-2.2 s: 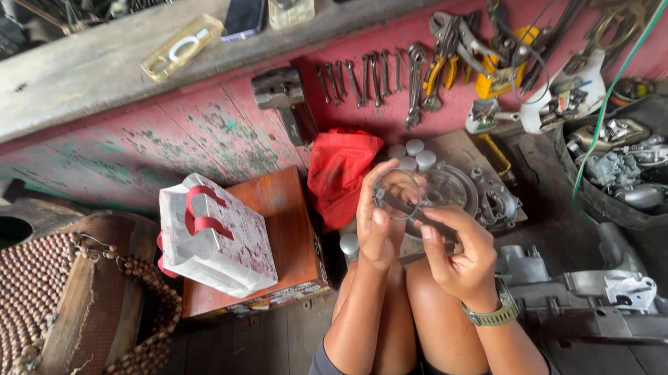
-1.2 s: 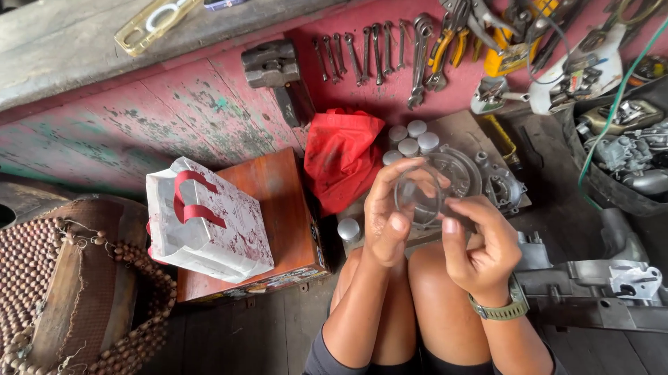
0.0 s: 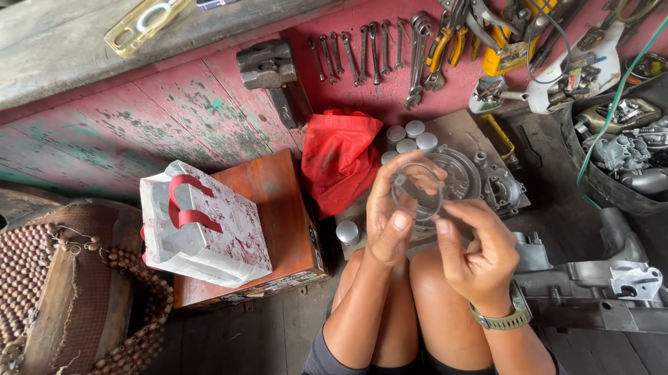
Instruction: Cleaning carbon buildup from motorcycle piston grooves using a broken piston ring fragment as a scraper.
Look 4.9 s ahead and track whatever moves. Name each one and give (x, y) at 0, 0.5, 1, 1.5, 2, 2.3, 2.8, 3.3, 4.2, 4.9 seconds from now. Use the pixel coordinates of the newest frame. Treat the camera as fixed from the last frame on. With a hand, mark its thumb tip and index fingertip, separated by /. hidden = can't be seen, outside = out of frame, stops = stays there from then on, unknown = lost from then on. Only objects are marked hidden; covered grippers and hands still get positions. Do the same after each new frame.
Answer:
thin metal piston ring: (417, 192) (421, 184) (418, 184) (421, 184) (423, 182) (396, 172) (397, 153) (400, 188) (435, 174) (436, 168)
small dark-handled wire brush: (447, 214) (449, 206) (451, 198) (451, 201) (450, 206) (449, 207) (491, 188) (480, 181) (511, 178) (498, 182)
left hand: (406, 219)/(417, 150) (412, 213)/(413, 142) (415, 215)/(399, 147) (425, 220)/(398, 157) (431, 213)/(395, 154) (406, 197)/(364, 153) (367, 163)/(370, 166) (393, 181)/(398, 195) (422, 189)/(443, 147) (429, 190)/(441, 141)
right hand: (444, 216)/(444, 204) (445, 210)/(448, 200) (454, 204)/(453, 192) (452, 207)/(453, 193) (447, 208)/(450, 193) (448, 211)/(447, 200) (520, 197)/(517, 181) (512, 181)/(495, 169) (543, 179)/(530, 168) (538, 185)/(515, 168)

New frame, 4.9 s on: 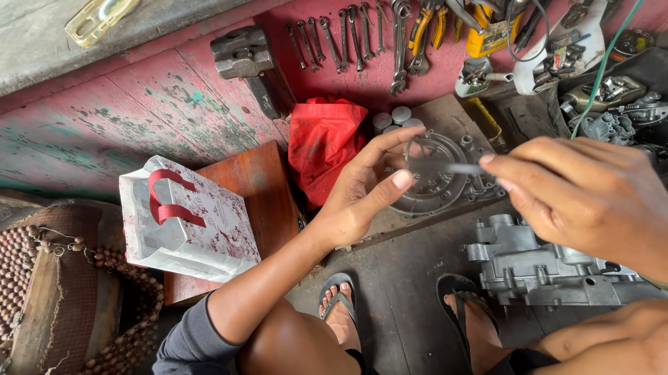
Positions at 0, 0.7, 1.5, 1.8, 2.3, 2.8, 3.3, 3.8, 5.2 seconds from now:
thin metal piston ring: (414, 159) (407, 157) (396, 165) (385, 175) (386, 180) (391, 182) (389, 187) (388, 185) (392, 193)
small dark-handled wire brush: (478, 171) (468, 176) (463, 184) (454, 187) (457, 195) (463, 186) (456, 186) (454, 181) (458, 169)
left hand: (408, 182)/(418, 132) (409, 191)/(408, 127) (404, 198)/(398, 137) (396, 205)/(388, 149) (398, 209)/(392, 152) (398, 212)/(398, 151) (392, 219)/(395, 159) (391, 218)/(394, 155) (388, 195)/(409, 170)
right hand: (518, 172)/(493, 156) (500, 191)/(476, 167) (486, 198)/(466, 172) (481, 197)/(457, 176) (482, 210)/(460, 184) (486, 198)/(465, 174) (478, 194)/(459, 175) (477, 188)/(456, 171) (471, 161)/(459, 156)

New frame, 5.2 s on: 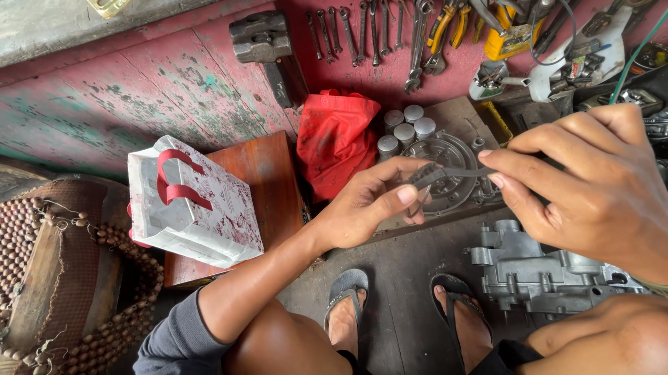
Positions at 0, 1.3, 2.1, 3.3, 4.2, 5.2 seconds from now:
small dark-handled wire brush: (484, 172) (482, 170) (492, 166) (500, 171) (503, 168) (505, 176)
left hand: (410, 193)/(432, 170) (393, 168)/(424, 182) (392, 161)/(432, 189) (406, 176)/(425, 204) (402, 160)/(429, 179) (414, 170)/(438, 191)
right hand: (499, 165)/(487, 158) (503, 164)/(481, 148) (516, 162)/(492, 145) (524, 159)/(504, 144) (526, 158)/(506, 143) (518, 170)/(510, 152)

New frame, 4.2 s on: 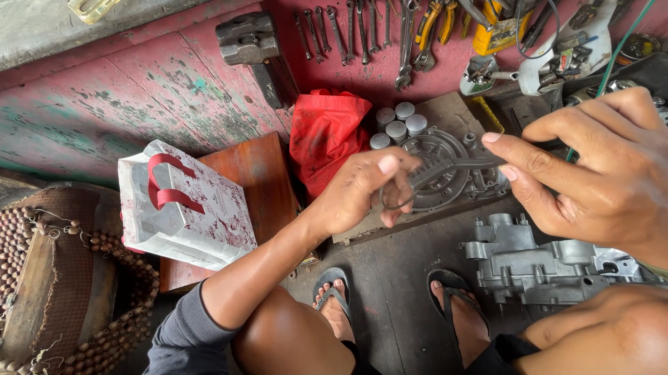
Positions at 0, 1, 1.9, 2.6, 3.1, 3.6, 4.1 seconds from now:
thin metal piston ring: (398, 187) (408, 194) (415, 199) (418, 210) (419, 216) stops
small dark-handled wire brush: (491, 162) (493, 170) (494, 168) (495, 182) (496, 189) (486, 193) (486, 192)
left hand: (390, 158)/(418, 176) (402, 167)/(427, 187) (407, 172)/(432, 196) (411, 190)/(440, 206) (411, 199)/(434, 225) (409, 197)/(447, 219) (408, 195)/(443, 208)
right hand: (513, 152)/(493, 137) (505, 163)/(496, 146) (503, 166)/(497, 145) (499, 180)/(500, 168) (480, 194)/(504, 179) (485, 195)/(468, 179) (496, 201)/(459, 190)

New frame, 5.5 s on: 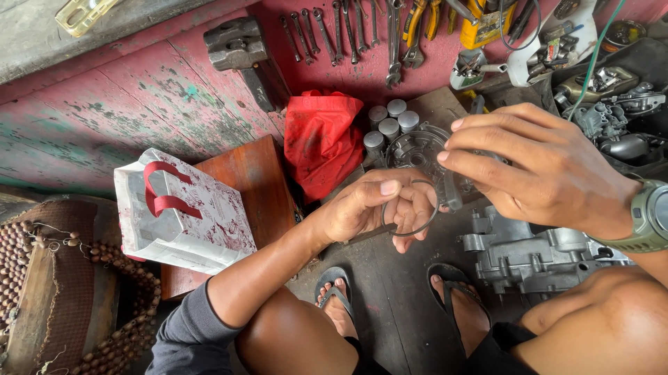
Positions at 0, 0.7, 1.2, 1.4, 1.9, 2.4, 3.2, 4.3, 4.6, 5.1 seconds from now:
small dark-handled wire brush: (459, 154) (464, 151) (474, 138) (475, 140) (489, 133) (481, 133) (489, 135) (481, 135) (481, 137) (488, 138)
right hand: (475, 169)/(447, 154) (475, 162)/(446, 152) (482, 147)/(451, 140) (484, 154)/(445, 148) (486, 141)/(453, 140) (483, 148)/(447, 142) (487, 149)/(451, 147) (480, 148)/(447, 146) (479, 147)/(444, 152) (481, 149)/(452, 152)

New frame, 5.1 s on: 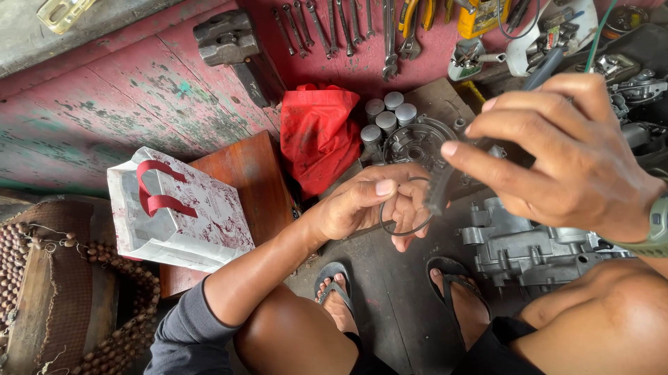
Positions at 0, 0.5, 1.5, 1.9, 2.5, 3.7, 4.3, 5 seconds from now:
thin metal piston ring: (407, 207) (407, 206) (407, 203) (408, 203) (409, 201) (421, 187) (428, 183) (431, 178)
small dark-handled wire brush: (484, 131) (487, 124) (479, 127) (474, 132) (474, 132) (476, 125) (476, 126) (480, 118)
left hand: (389, 184)/(430, 200) (389, 184)/(438, 199) (390, 182)/(432, 195) (390, 185)/(429, 194) (392, 180)/(434, 191) (395, 180)/(437, 155) (406, 186)/(443, 157) (411, 192)/(443, 145)
right hand: (478, 142)/(449, 146) (483, 133)/(449, 131) (479, 134)/(451, 137) (476, 143)/(445, 146) (476, 142)/(448, 147) (482, 130)/(451, 126) (484, 132)/(450, 127) (491, 127)/(453, 119)

